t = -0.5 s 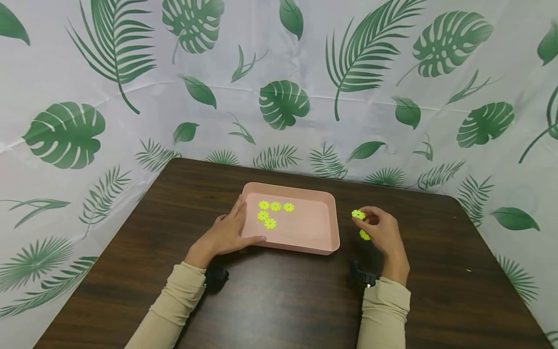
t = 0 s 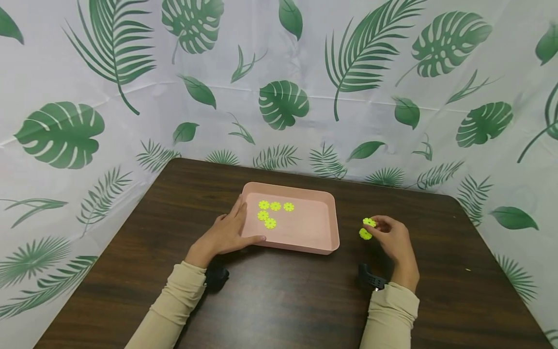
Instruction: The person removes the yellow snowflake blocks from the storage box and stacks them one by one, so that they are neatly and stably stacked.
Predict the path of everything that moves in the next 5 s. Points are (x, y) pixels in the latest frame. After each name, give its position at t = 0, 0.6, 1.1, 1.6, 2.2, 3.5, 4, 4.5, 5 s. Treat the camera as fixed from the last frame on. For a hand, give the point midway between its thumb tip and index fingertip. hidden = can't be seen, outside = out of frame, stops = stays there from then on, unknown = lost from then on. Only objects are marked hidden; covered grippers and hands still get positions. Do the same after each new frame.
yellow snowflake block: (369, 222) (368, 231) stops
right hand: (370, 222) (370, 231) (368, 231) (368, 232) (369, 228) (326, 207) (301, 207) (280, 210) (271, 222)

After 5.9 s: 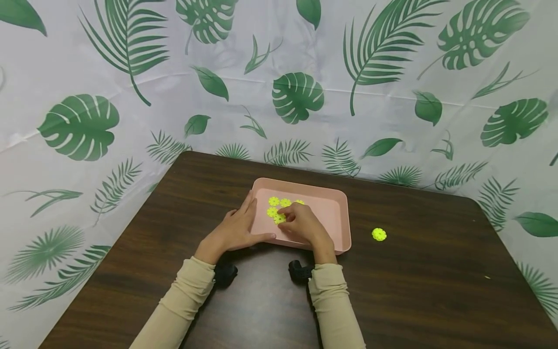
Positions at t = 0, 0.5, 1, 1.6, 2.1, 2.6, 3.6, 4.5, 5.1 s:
yellow snowflake block: (279, 218) (281, 218) (285, 215) (297, 210) (308, 207) (324, 207) (357, 211) (385, 224) (385, 232)
right hand: (281, 220) (283, 220) (287, 218) (299, 212) (309, 210) (326, 210) (360, 213) (386, 225) (388, 231)

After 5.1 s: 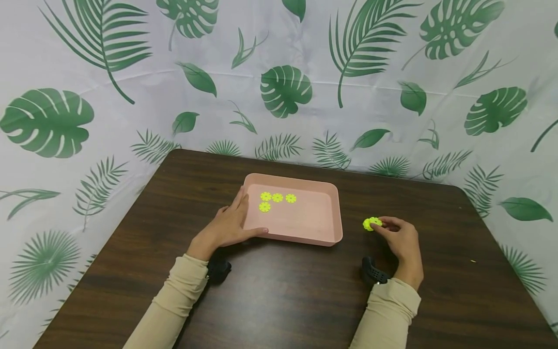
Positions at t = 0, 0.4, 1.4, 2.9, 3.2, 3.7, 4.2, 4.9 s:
right hand: (378, 221) (376, 222) (374, 222) (376, 216) (370, 206) (338, 195) (311, 192) (292, 194)

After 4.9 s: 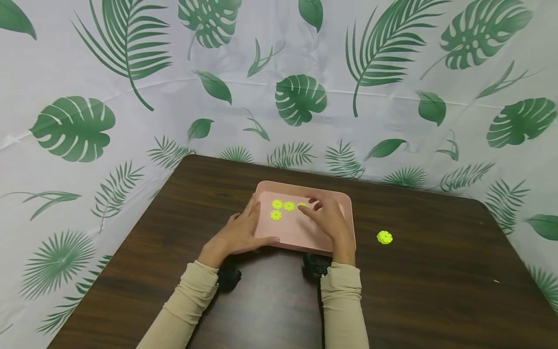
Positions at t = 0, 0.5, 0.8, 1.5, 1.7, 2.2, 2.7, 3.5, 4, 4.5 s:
yellow snowflake block: (302, 206) (302, 207) (301, 207) (301, 208) (301, 209) (300, 208) (308, 202) (327, 202) (351, 205) (374, 212)
right hand: (304, 202) (304, 205) (305, 207) (303, 209) (303, 209) (302, 210) (308, 205) (328, 203) (353, 207) (376, 214)

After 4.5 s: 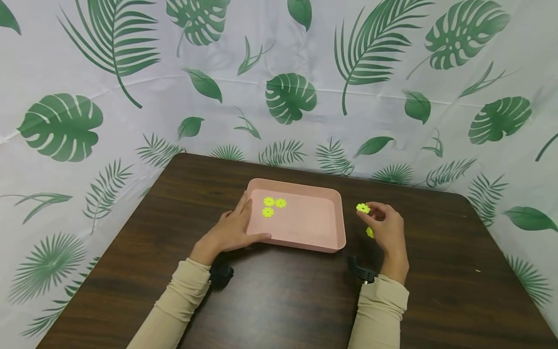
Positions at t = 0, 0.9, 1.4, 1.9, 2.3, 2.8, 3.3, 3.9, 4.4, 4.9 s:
yellow snowflake block: (363, 207) (384, 227) (378, 228) (376, 228) stops
right hand: (365, 210) (386, 228) (381, 228) (378, 228) (378, 228) (378, 228) (381, 217) (357, 197) (333, 189) (302, 187)

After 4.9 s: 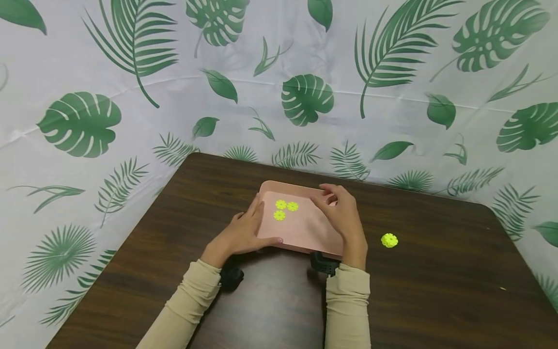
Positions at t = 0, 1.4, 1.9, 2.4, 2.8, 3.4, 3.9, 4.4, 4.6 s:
yellow snowflake block: (279, 215) (279, 213) (279, 216) (278, 216) (279, 215) (287, 208) (299, 206) (318, 203) (326, 204)
right hand: (316, 192) (282, 215) (282, 218) (280, 218) (282, 218) (290, 212) (300, 209) (319, 206) (328, 206)

